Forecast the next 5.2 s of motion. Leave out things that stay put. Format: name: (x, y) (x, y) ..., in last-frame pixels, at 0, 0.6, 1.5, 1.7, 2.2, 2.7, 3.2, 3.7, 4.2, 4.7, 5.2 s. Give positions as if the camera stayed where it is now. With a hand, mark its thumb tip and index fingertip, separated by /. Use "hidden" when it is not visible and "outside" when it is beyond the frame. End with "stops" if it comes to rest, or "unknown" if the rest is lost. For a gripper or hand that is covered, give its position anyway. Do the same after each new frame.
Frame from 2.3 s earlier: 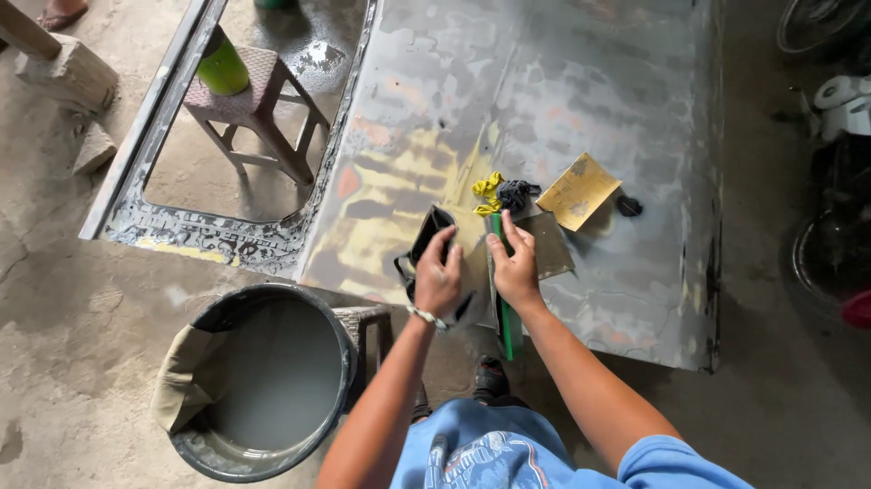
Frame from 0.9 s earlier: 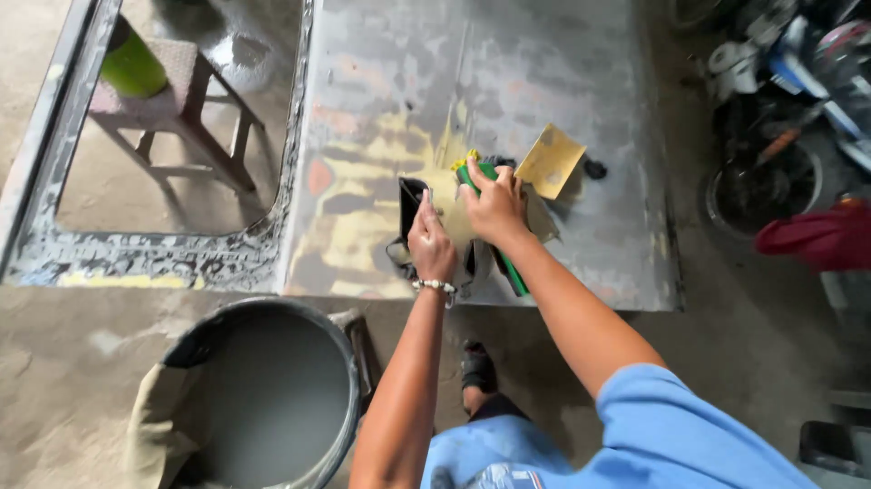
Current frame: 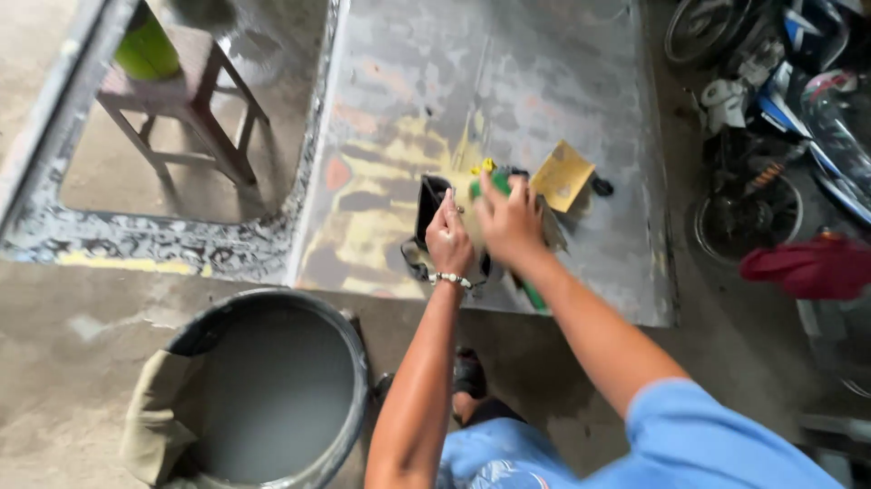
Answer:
grey and beige vented helmet: (463, 228) (459, 222) (467, 253) (465, 243) (468, 235) (462, 235) (459, 236) (465, 230) (469, 229) (473, 215) (474, 219)
green sanding block with sandpaper: (509, 240) (509, 247) (508, 231) (509, 231) (533, 237) (518, 240) (519, 233) (530, 251) (534, 267) (532, 229) (522, 251)
left hand: (446, 207)/(449, 195) (448, 206)/(450, 192) (466, 237)/(449, 220) (475, 252)/(455, 227) (472, 245)/(465, 226) (472, 245)/(464, 223) (477, 245)/(468, 224) (483, 233)/(475, 213) (508, 253)/(477, 208) (479, 239)/(474, 211) (472, 223)/(477, 210)
right hand: (478, 206)/(482, 174) (475, 210)/(479, 178) (470, 199)/(472, 166) (473, 199)/(476, 170) (500, 199)/(503, 171) (482, 211)/(480, 179) (489, 198)/(491, 171) (501, 220)/(506, 190) (500, 233)/(506, 199) (496, 199)/(502, 169) (482, 229)/(484, 197)

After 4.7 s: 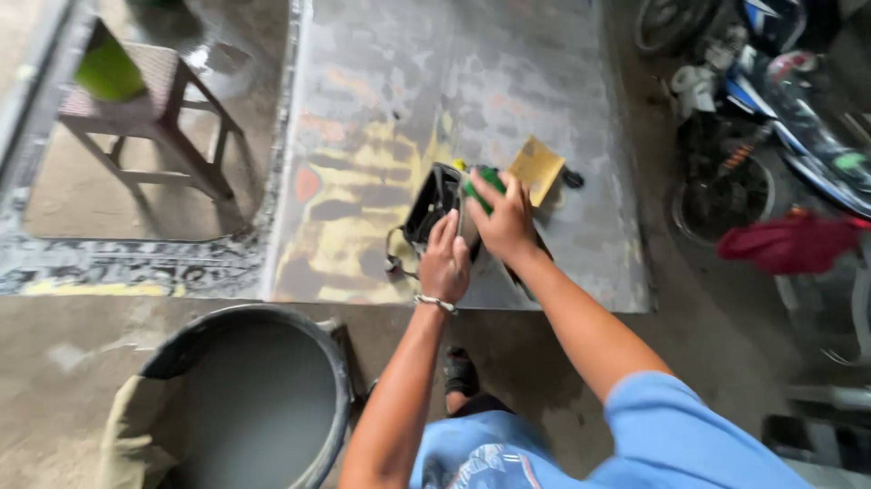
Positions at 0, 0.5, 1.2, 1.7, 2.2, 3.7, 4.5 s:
grey and beige vented helmet: (449, 220) (450, 224) (457, 237) (451, 250) (443, 245) (436, 242) (432, 247)
green sanding block with sandpaper: (508, 231) (499, 254) (510, 222) (493, 215) (504, 241) (492, 233) (490, 275)
left hand: (456, 244)/(450, 216) (448, 229)/(453, 215) (459, 236)/(446, 218) (448, 239)/(430, 214) (441, 241)/(429, 231) (461, 242)/(467, 249) (458, 255)/(460, 265)
right hand: (471, 204)/(474, 173) (459, 234)/(459, 202) (483, 214)/(478, 180) (456, 226)/(445, 193) (467, 217)/(467, 184) (464, 192)/(477, 166) (459, 232)/(466, 198)

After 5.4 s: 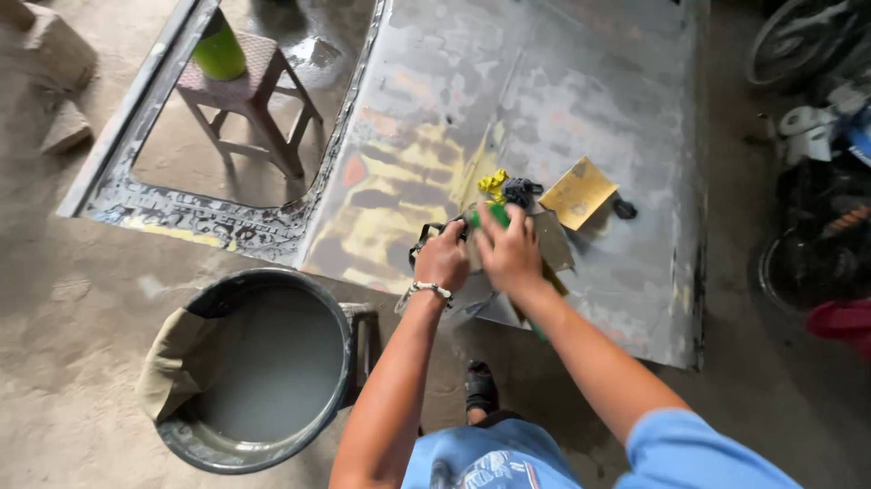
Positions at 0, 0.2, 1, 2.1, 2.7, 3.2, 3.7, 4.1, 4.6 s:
grey and beige vented helmet: (470, 261) (476, 259) (481, 244) (471, 242) (475, 244) (472, 244) (468, 253) (470, 246) (477, 250)
green sanding block with sandpaper: (512, 269) (522, 272) (531, 243) (521, 234) (524, 234) (526, 242) (527, 260) (526, 235) (522, 230)
left hand: (460, 238)/(461, 224) (471, 230)/(472, 217) (467, 225)/(463, 206) (462, 231)/(458, 208) (463, 232)/(459, 205) (459, 231)/(454, 204) (449, 228)/(444, 207) (457, 234)/(451, 209) (463, 233)/(449, 215)
right hand: (477, 238)/(478, 204) (483, 244)/(484, 208) (499, 209)/(499, 183) (487, 203)/(486, 176) (487, 208)/(487, 178) (487, 219)/(484, 188) (480, 255)/(473, 220) (482, 209)/(480, 180) (490, 192)/(491, 169)

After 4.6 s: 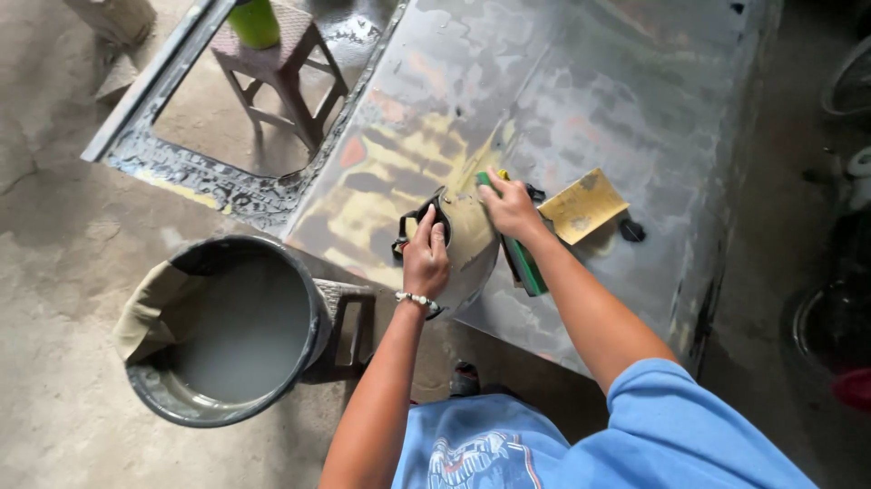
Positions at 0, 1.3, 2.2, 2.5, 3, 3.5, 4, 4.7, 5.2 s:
grey and beige vented helmet: (453, 247) (462, 236) (428, 215) (409, 217) (397, 214) stops
green sanding block with sandpaper: (513, 235) (515, 241) (477, 230) (464, 211) (452, 208) (446, 224) (455, 234) (434, 251) (435, 216)
left hand: (439, 228)/(431, 208) (468, 200)/(456, 211) (428, 194)/(422, 199) (410, 186)/(410, 200) (387, 177)/(393, 194) (409, 191)/(381, 188) (404, 195)/(380, 193) (369, 182)/(384, 193) (375, 171)/(387, 186)
right hand: (484, 190)/(491, 167) (494, 200)/(505, 174) (445, 204)/(461, 164) (438, 168)/(457, 140) (421, 167)/(437, 135) (421, 190)/(436, 151) (424, 206)/(440, 168) (404, 227)/(416, 179) (407, 179)/(417, 146)

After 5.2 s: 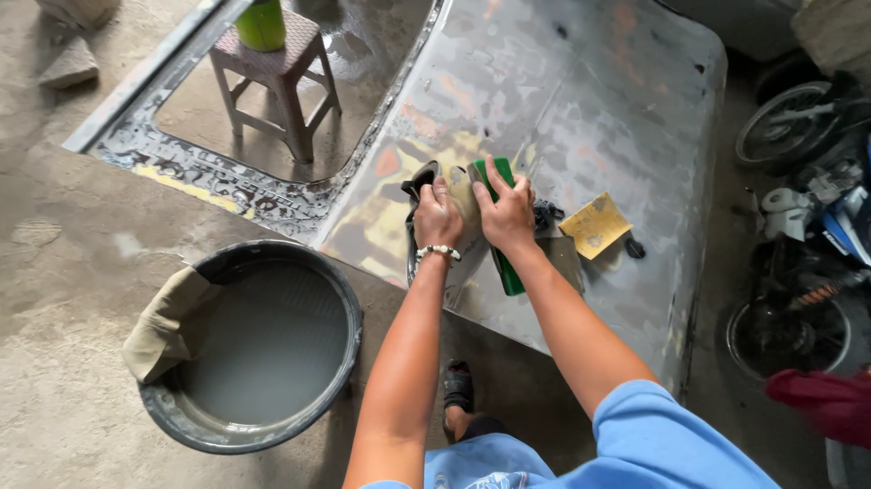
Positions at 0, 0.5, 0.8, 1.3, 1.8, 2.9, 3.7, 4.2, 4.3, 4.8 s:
grey and beige vented helmet: (455, 224) (452, 218) (448, 216) (446, 207) (446, 208) (448, 207) (446, 209) (444, 215) (440, 216) (451, 221)
green sanding block with sandpaper: (501, 225) (493, 245) (489, 243) (499, 213) (498, 236) (487, 220) (486, 198) (479, 200) (480, 233) (512, 208)
right hand: (477, 188)/(488, 158) (466, 210)/(475, 178) (463, 205)/(474, 173) (478, 172)/(493, 143) (477, 196)/(491, 168) (459, 188)/(468, 157) (453, 163)/(461, 133) (449, 165)/(459, 136) (444, 189)/(452, 157) (488, 167)/(500, 143)

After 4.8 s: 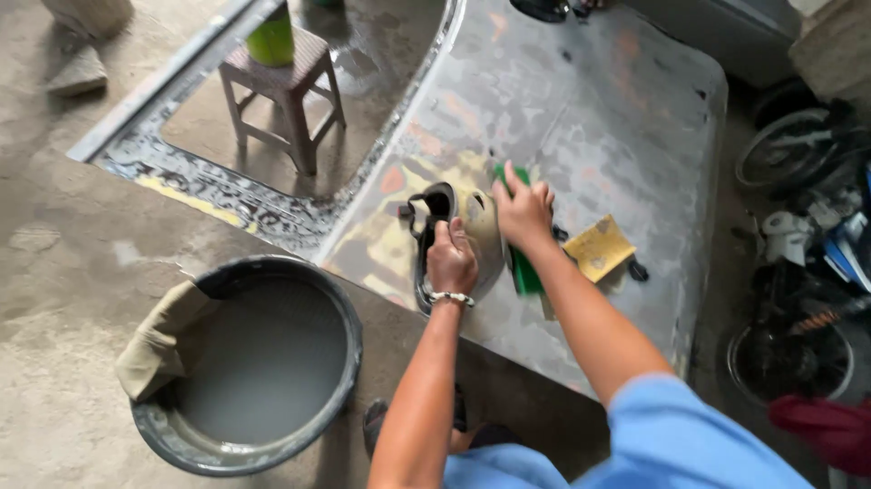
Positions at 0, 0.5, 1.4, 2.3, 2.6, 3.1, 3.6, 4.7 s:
grey and beige vented helmet: (459, 243) (469, 231) (471, 227) (497, 233) (540, 226) (540, 226) (494, 235) (424, 232)
green sanding block with sandpaper: (520, 230) (510, 259) (514, 213) (540, 250) (545, 251) (551, 240) (541, 238) (494, 282)
left hand: (455, 214)/(454, 229) (438, 205)/(440, 216) (441, 207)/(439, 216) (480, 198)/(440, 180) (522, 283)/(518, 283) (566, 343)/(557, 323) (468, 225)/(473, 168) (467, 295)/(469, 260)
right hand: (495, 188)/(508, 164) (489, 207)/(496, 176) (489, 176)/(494, 150) (511, 234)/(513, 198) (517, 233)/(517, 196) (514, 260)/(505, 220) (508, 264)/(490, 227) (501, 246)/(488, 238)

